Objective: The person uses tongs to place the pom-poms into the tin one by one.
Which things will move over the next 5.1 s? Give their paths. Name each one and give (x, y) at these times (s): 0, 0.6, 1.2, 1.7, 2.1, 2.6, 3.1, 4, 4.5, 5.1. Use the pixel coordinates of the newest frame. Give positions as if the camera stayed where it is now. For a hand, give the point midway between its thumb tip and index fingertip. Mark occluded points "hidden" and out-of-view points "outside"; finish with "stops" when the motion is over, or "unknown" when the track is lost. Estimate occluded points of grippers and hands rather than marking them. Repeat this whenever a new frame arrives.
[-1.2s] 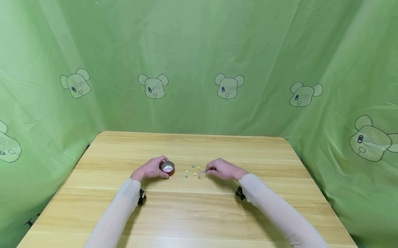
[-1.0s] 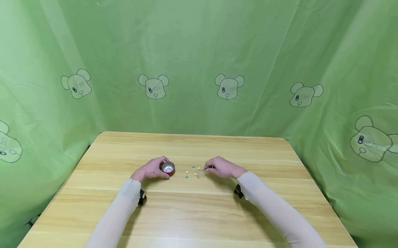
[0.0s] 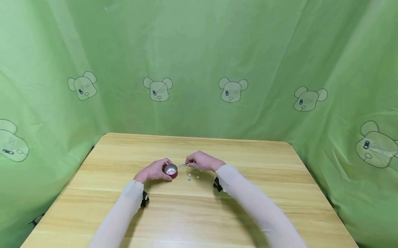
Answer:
metal tongs: (184, 165) (180, 166) (178, 166) (188, 164) (201, 163) (208, 166) (207, 168) (208, 169) (207, 167) (201, 163)
pink pom-pom: (178, 166) (174, 167) (171, 173) hidden hidden hidden hidden hidden hidden hidden
right hand: (197, 165) (193, 166) (191, 166) (201, 164) (213, 164) (219, 168) (220, 169) (219, 170) (219, 168) (213, 164)

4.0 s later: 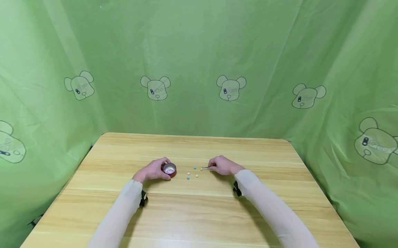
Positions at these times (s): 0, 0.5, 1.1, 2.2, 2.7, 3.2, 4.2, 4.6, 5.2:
metal tongs: (207, 167) (206, 166) (200, 162) (177, 164) (175, 164) (175, 164) (201, 166) (204, 170) (203, 172)
yellow pom-pom: (201, 169) (201, 167) (195, 163) (172, 165) (170, 166) (169, 170) hidden hidden hidden
right hand: (218, 168) (218, 167) (212, 162) (189, 164) (187, 164) (189, 163) (213, 167) (217, 171) (216, 173)

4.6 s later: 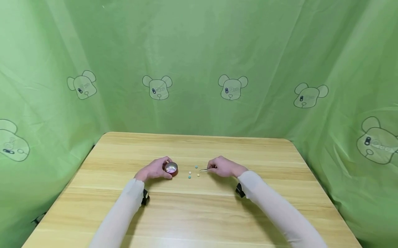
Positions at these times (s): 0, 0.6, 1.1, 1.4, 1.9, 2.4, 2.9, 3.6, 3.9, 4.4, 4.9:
metal tongs: (206, 169) (205, 172) (204, 171) (204, 172) (205, 172) (204, 172) (200, 166) (182, 163) (178, 165) stops
yellow pom-pom: (198, 175) (198, 175) (198, 175) (198, 175) (199, 175) (199, 174) (195, 168) (176, 166) (173, 167) stops
right hand: (218, 171) (217, 172) (216, 172) (216, 173) (216, 173) (216, 172) (213, 167) (194, 164) (191, 164) stops

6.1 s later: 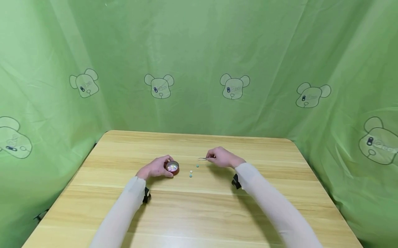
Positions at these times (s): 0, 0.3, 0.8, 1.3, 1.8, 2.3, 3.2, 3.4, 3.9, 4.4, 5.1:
metal tongs: (204, 158) (207, 160) (204, 162) (204, 164) (204, 163) (204, 162) (195, 159) (191, 159) (183, 161) (179, 162) (179, 162)
blue pom-pom: (197, 166) (197, 166) (197, 166) (197, 166) (199, 165) (199, 165) (189, 160) (185, 160) (177, 162) (174, 164) (174, 167)
right hand: (216, 159) (219, 161) (216, 164) (215, 164) (215, 165) (216, 164) (207, 159) (203, 159) (195, 161) stops

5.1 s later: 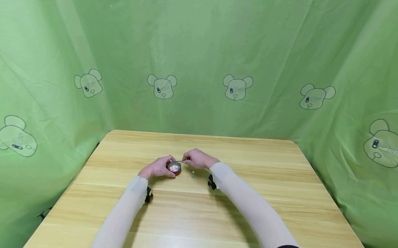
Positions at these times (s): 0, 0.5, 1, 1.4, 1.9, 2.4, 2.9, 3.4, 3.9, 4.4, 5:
metal tongs: (181, 162) (187, 162) (197, 165) (200, 168) (199, 169) (198, 169) (200, 170) stops
right hand: (194, 162) (200, 162) (210, 165) (212, 169) (211, 170) (211, 170) (212, 170) stops

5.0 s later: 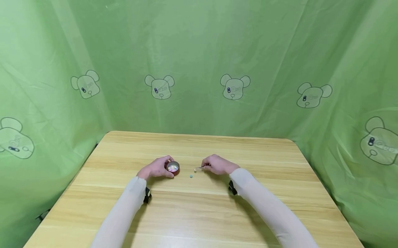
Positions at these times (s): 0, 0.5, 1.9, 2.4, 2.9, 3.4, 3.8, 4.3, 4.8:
metal tongs: (200, 167) (193, 163) (182, 164) (184, 164) (196, 167) (198, 170) (197, 172) stops
white pom-pom: (195, 169) (187, 165) (175, 167) hidden hidden hidden hidden hidden hidden
right hand: (212, 168) (206, 163) (194, 164) (197, 164) (208, 168) (210, 171) stops

